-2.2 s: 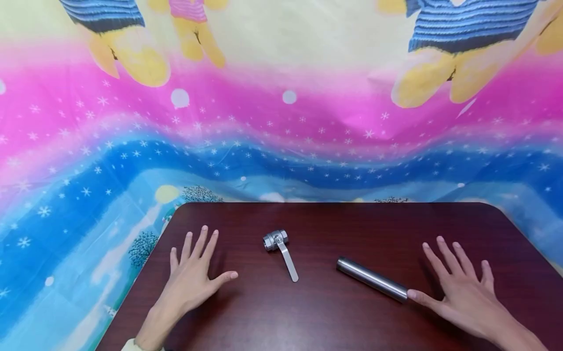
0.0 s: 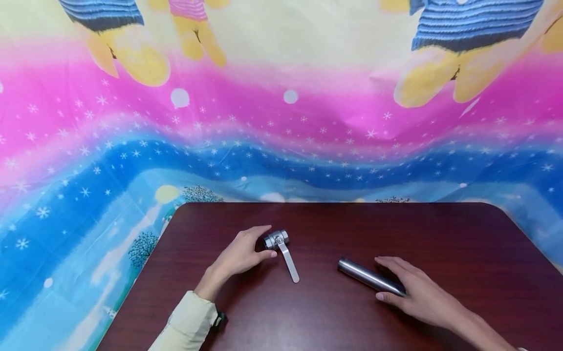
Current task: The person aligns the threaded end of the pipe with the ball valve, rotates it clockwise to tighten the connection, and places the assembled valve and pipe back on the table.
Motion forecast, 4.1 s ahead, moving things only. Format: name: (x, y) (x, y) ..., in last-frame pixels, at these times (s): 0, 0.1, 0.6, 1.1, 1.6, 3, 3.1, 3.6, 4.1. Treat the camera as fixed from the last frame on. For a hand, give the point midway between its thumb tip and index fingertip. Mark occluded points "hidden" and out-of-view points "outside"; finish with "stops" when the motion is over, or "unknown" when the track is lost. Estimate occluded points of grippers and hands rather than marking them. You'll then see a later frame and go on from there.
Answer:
threaded steel pipe: (373, 280) (373, 280) (373, 280) (372, 279) (373, 279) (372, 265) (371, 263) (363, 252) (351, 245)
right hand: (377, 279) (376, 279) (378, 281) (376, 282) (376, 285) (378, 266) (377, 265) (369, 254) (357, 246)

